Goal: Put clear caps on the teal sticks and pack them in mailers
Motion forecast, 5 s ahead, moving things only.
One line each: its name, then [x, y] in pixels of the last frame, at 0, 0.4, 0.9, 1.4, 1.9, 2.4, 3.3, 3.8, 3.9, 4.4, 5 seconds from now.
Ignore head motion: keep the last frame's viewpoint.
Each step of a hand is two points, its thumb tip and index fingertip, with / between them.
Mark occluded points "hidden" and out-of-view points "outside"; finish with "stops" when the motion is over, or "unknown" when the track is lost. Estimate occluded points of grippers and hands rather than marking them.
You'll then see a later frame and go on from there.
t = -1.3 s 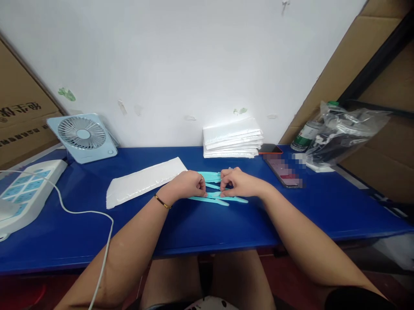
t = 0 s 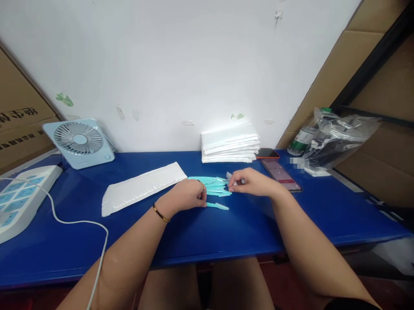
bunch of teal sticks: [213, 185] [213, 185] [213, 185] [213, 185] [213, 188] [216, 198] [209, 202] stops
teal stick: [213, 205] [209, 181] [207, 170] [213, 175] [215, 170] hidden hidden hidden hidden hidden hidden
clear cap: [230, 185] [225, 176] [230, 167] [223, 172] [224, 168] hidden hidden hidden hidden hidden hidden
left hand: [206, 205]/[202, 204] [203, 184]/[200, 186] [202, 171]/[202, 177] [206, 175]/[206, 179] [213, 187]/[211, 172] [212, 212]/[213, 193] [203, 187]/[202, 191] [204, 184]/[201, 186] [203, 182]/[201, 183] [202, 185]/[205, 181] [206, 184]/[203, 190]
right hand: [232, 191]/[231, 190] [228, 178]/[228, 177] [233, 163]/[233, 166] [224, 168]/[225, 172] [225, 169]/[224, 167] [235, 185]/[231, 183] [235, 182]/[234, 184] [228, 181]/[227, 183] [227, 180]/[225, 181] [236, 188]/[235, 187] [230, 178]/[234, 176]

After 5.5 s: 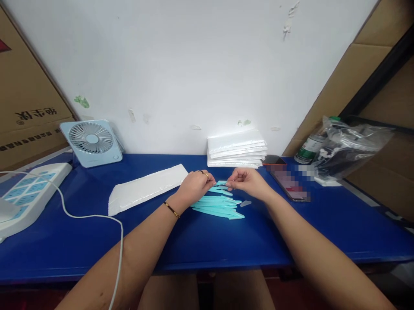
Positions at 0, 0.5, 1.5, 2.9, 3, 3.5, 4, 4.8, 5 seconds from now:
teal stick: hidden hidden [220, 182] [214, 181] [214, 181] [211, 182] [213, 181] hidden hidden
clear cap: [246, 203] [245, 203] [233, 176] hidden hidden hidden hidden hidden hidden
left hand: [214, 182]/[214, 185] [217, 207]/[213, 204] [213, 186]/[211, 185] [211, 188]/[209, 191] [211, 188]/[209, 191] [210, 188]/[210, 183] [212, 206]/[212, 207] [210, 181]/[209, 187] [210, 183]/[209, 188]
right hand: [226, 185]/[230, 183] [249, 208]/[248, 204] [233, 176]/[233, 173] [241, 187]/[239, 187] [242, 186]/[240, 186] [238, 181]/[233, 179] [237, 184]/[238, 185] [238, 179]/[235, 176] [234, 182]/[231, 181]

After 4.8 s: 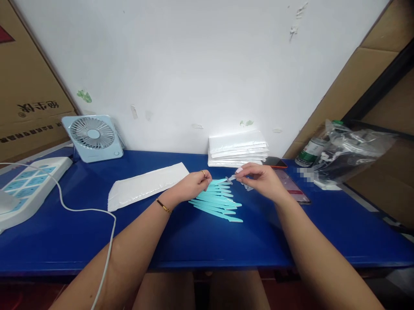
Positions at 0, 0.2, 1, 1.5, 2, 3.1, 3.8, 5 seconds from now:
teal stick: hidden hidden hidden hidden hidden [222, 202] [219, 176] [217, 179]
clear cap: hidden hidden hidden hidden hidden hidden [239, 172] [229, 178]
left hand: [211, 181]/[209, 186] [210, 182]/[209, 187] [209, 181]/[210, 186] [211, 181]/[211, 187] [208, 181]/[209, 186] [218, 204]/[217, 200] [214, 184]/[213, 182] [208, 182]/[208, 179]
right hand: [239, 179]/[236, 176] [234, 182]/[232, 181] [230, 184]/[230, 183] [232, 183]/[231, 182] [235, 183]/[236, 182] [235, 181]/[232, 182] [241, 172]/[240, 166] [232, 176]/[229, 176]

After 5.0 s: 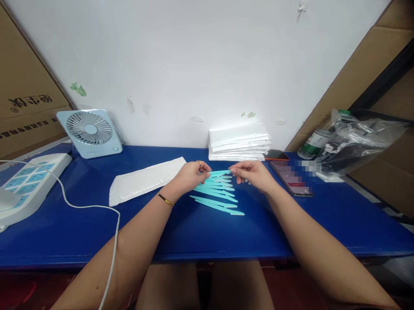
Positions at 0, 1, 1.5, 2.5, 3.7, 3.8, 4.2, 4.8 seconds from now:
teal stick: hidden hidden hidden hidden [223, 197] [223, 197] [223, 191] [220, 172]
clear cap: hidden hidden hidden hidden [246, 174] [247, 176] [240, 175] [237, 166]
left hand: [209, 176]/[209, 173] [209, 178]/[206, 179] [210, 180]/[207, 179] [210, 177]/[209, 178] [214, 196]/[213, 195] [214, 196]/[212, 195] [213, 190]/[212, 191] [213, 176]/[210, 178]
right hand: [233, 170]/[230, 170] [255, 187]/[250, 183] [239, 185]/[236, 183] [241, 183]/[240, 184] [251, 173]/[246, 173] [253, 178]/[247, 177] [243, 177]/[242, 177] [242, 164]/[246, 162]

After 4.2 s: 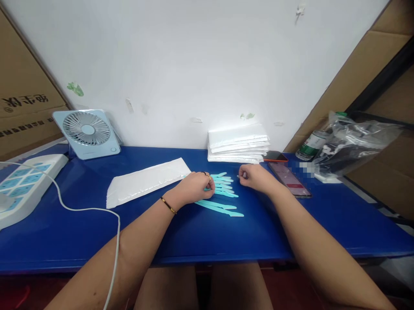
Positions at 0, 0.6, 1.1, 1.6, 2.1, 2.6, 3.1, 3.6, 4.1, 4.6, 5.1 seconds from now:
teal stick: [223, 193] [220, 173] hidden hidden hidden hidden hidden hidden hidden hidden hidden
teal stick: hidden hidden hidden [221, 192] [220, 180] [221, 181] hidden hidden hidden hidden hidden
teal stick: [220, 205] [220, 205] [220, 205] [220, 205] [220, 205] [220, 205] [220, 205] [223, 186] [221, 178] hidden hidden
teal stick: [220, 210] [220, 210] [220, 210] [220, 210] [220, 210] [220, 210] [220, 210] [220, 210] [220, 210] [220, 210] [221, 186]
clear cap: [239, 177] [237, 167] hidden hidden hidden hidden hidden hidden hidden hidden hidden
clear cap: hidden hidden [260, 183] [250, 182] [236, 179] [233, 179] hidden hidden hidden hidden hidden
clear cap: hidden hidden hidden hidden hidden hidden [244, 175] [245, 163] [234, 173] hidden hidden
clear cap: hidden hidden hidden hidden hidden hidden [252, 176] [252, 176] [252, 176] [252, 176] [243, 176]
left hand: [212, 192]/[212, 193] [213, 178]/[210, 179] [208, 181]/[209, 178] [211, 191]/[209, 194] [209, 182]/[208, 184] [210, 182]/[208, 184] [217, 193]/[216, 189] [214, 186]/[213, 189] [213, 181]/[212, 181] [218, 201]/[219, 193] [216, 185]/[215, 187]
right hand: [243, 179]/[242, 179] [243, 166]/[246, 164] [254, 170]/[253, 169] [252, 185]/[252, 184] [240, 181]/[238, 182] [237, 181]/[235, 180] [249, 168]/[246, 167] [243, 168]/[241, 162] [236, 171]/[240, 168] [249, 171]/[250, 170] [244, 177]/[244, 177]

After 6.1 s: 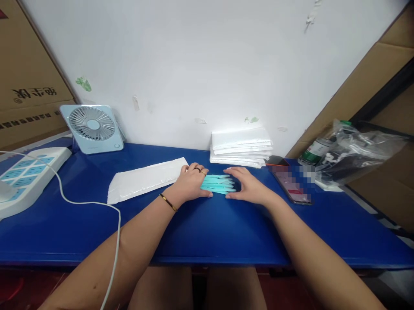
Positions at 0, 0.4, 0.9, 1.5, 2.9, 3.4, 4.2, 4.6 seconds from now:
bunch of teal sticks: [215, 183] [219, 188] [220, 183] [215, 189] [217, 171] [216, 189] [216, 194] [220, 185]
left hand: [214, 196]/[211, 175] [213, 193]/[210, 189] [211, 190]/[209, 185] [206, 195]/[204, 191] [231, 174]/[223, 170] [212, 199]/[215, 193] [213, 194]/[211, 194] [183, 181]/[180, 165]
right hand: [228, 195]/[224, 174] [229, 195]/[224, 191] [234, 190]/[230, 186] [229, 194]/[220, 190] [203, 197]/[197, 181] [220, 188]/[210, 165] [220, 190]/[217, 190] [224, 185]/[226, 186]

